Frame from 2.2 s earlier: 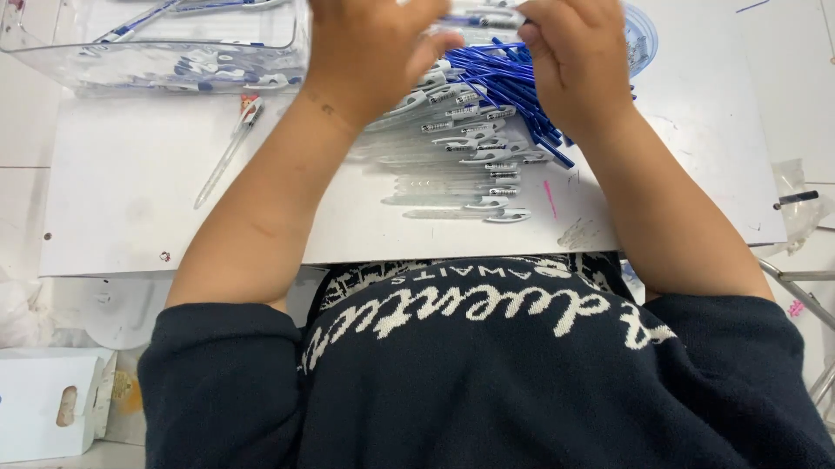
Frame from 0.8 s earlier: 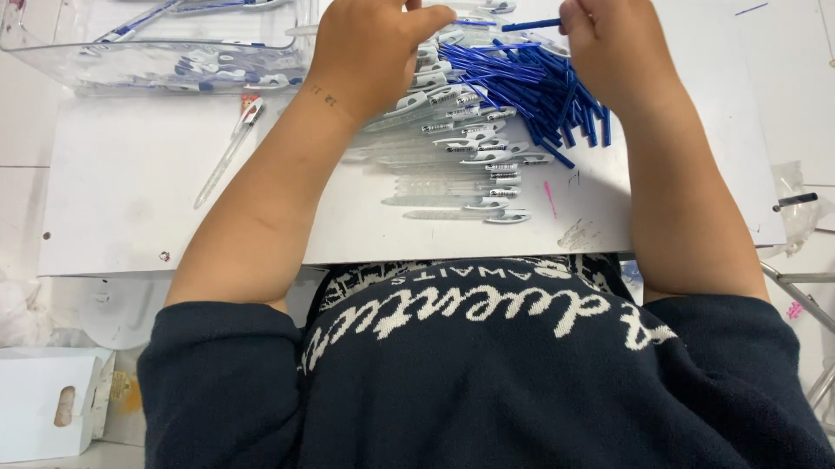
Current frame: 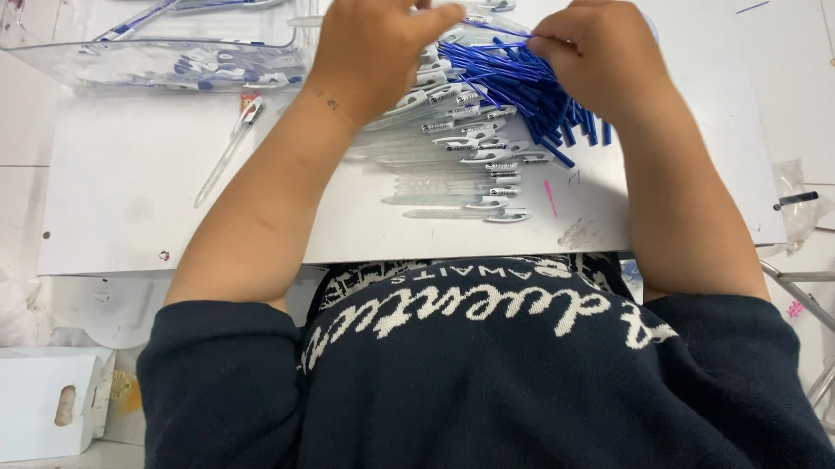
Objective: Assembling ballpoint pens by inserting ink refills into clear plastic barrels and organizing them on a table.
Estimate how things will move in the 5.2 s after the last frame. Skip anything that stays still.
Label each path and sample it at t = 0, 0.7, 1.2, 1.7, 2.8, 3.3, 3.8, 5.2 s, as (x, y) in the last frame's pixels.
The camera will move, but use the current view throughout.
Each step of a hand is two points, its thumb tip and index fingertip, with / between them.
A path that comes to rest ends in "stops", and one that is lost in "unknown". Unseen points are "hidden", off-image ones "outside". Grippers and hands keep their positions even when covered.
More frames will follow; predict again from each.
left hand: (404, 26)/(458, 9) (502, 61)/(505, 84) (450, 50)/(433, 56) (237, 35)/(217, 44) (276, 39)/(251, 43) (469, 59)/(470, 44) (466, 60)/(492, 37) (392, 18)/(425, 6)
right hand: (536, 42)/(532, 45) (526, 20)/(513, 93) outside/(604, 14) (580, 3)/(598, 20) (571, 13)/(602, 46) (502, 52)/(498, 31) (521, 23)/(529, 44) (547, 50)/(551, 54)

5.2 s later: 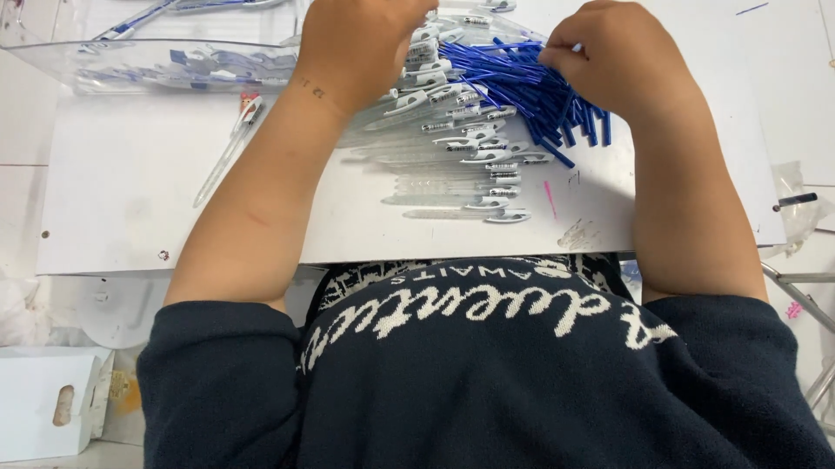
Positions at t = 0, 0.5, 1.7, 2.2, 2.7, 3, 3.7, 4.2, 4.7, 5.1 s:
clear pen barrel with white clip: hidden hidden hidden hidden (472, 19) (471, 8) (459, 40) (406, 36) (386, 28) hidden
left hand: (394, 20)/(427, 8) (477, 58)/(481, 54) (297, 4)/(261, 75) unknown
right hand: (549, 52)/(552, 57) (504, 57)/(505, 65) (604, 12)/(628, 15) unknown

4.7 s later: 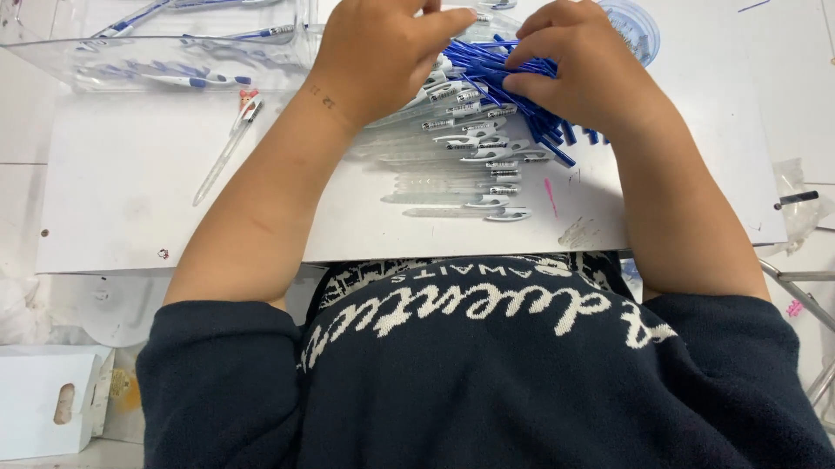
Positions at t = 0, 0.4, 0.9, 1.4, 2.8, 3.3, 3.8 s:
thin blue ink refill: hidden (504, 60) (496, 11) hidden hidden hidden hidden
left hand: (432, 35)/(465, 21) (460, 31)/(487, 56) unknown
right hand: (508, 79)/(508, 64) (481, 71)/(488, 59) (544, 12)/(536, 16) (535, 12)/(513, 36) outside/(613, 21) (567, 7)/(604, 35) (524, 34)/(519, 12)

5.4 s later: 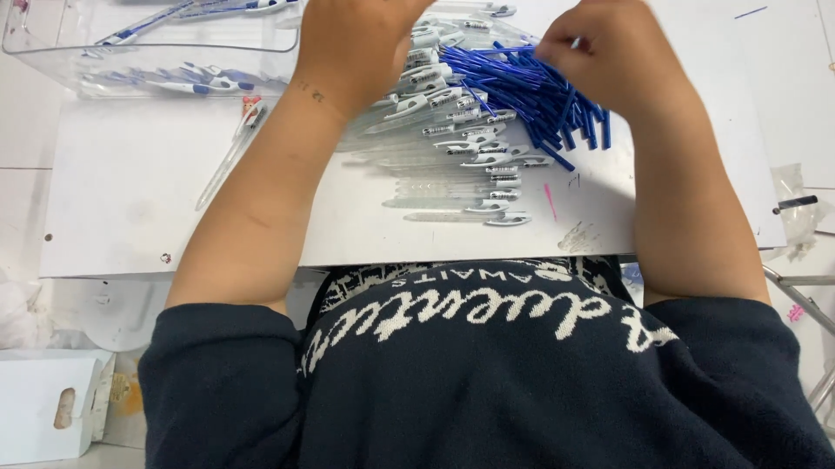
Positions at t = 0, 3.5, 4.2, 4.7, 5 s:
clear pen barrel with white clip: hidden (462, 12) (454, 47) (415, 37) (418, 43)
short blue plastic tube: hidden hidden (524, 42) (515, 30) (504, 46)
left hand: (389, 24)/outside (475, 19)/(446, 36) (483, 53)/(506, 24) (444, 50)/(496, 27) (449, 55)/(496, 35)
right hand: (541, 47)/(544, 53) (508, 50)/(500, 61) (528, 47)/(523, 48) (553, 24)/(536, 50) (520, 38)/(518, 62)

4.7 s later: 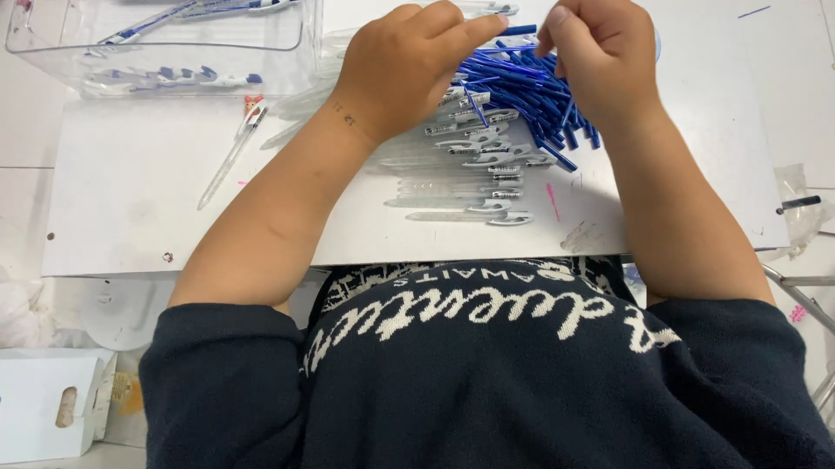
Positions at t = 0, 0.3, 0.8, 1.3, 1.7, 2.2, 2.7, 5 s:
clear pen barrel with white clip: (417, 36) (420, 43) (391, 32) (392, 33) (409, 39) (399, 21) hidden hidden
short blue plastic tube: (518, 30) (507, 46) (526, 25) hidden hidden hidden hidden hidden
thin blue ink refill: hidden hidden (482, 26) (483, 31) (503, 48) hidden hidden hidden
left hand: (446, 49)/(499, 26) (451, 55)/(498, 34) (423, 39)/(462, 27) (424, 41)/(463, 26) (434, 49)/(482, 42) (427, 31)/(469, 12) (491, 54)/(488, 88) unknown
right hand: (556, 24)/(538, 50) (522, 38)/(521, 62) (557, 18)/(554, 48) (526, 75)/(533, 67) (528, 43)/(527, 51) (524, 40)/(521, 40) (520, 28)/(504, 75) (547, 17)/(549, 6)

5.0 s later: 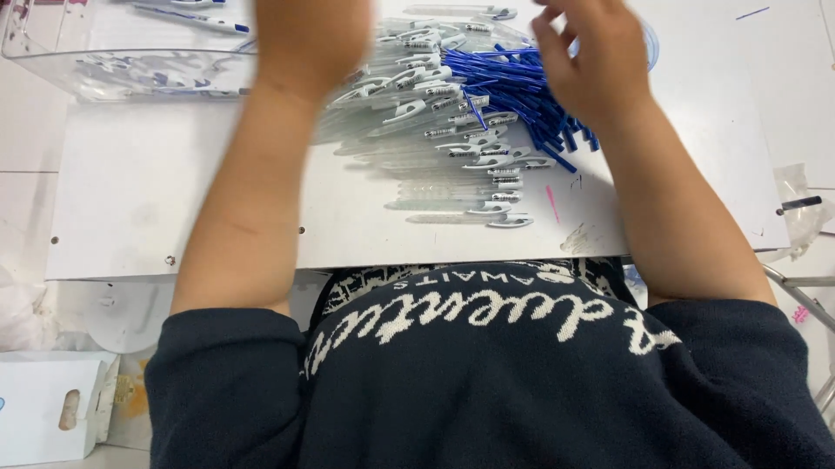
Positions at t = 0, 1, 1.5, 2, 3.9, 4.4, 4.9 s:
clear pen barrel with white clip: hidden (412, 48) (409, 46) (393, 13) hidden hidden hidden
short blue plastic tube: hidden (506, 54) (504, 56) (529, 17) hidden hidden hidden
right hand: (543, 22)/(544, 11) (516, 38)/(511, 83) (515, 33)/(509, 89) (562, 3)/(551, 52) (587, 19)/(586, 19) (532, 45)/(543, 69) (526, 32)/(478, 85)

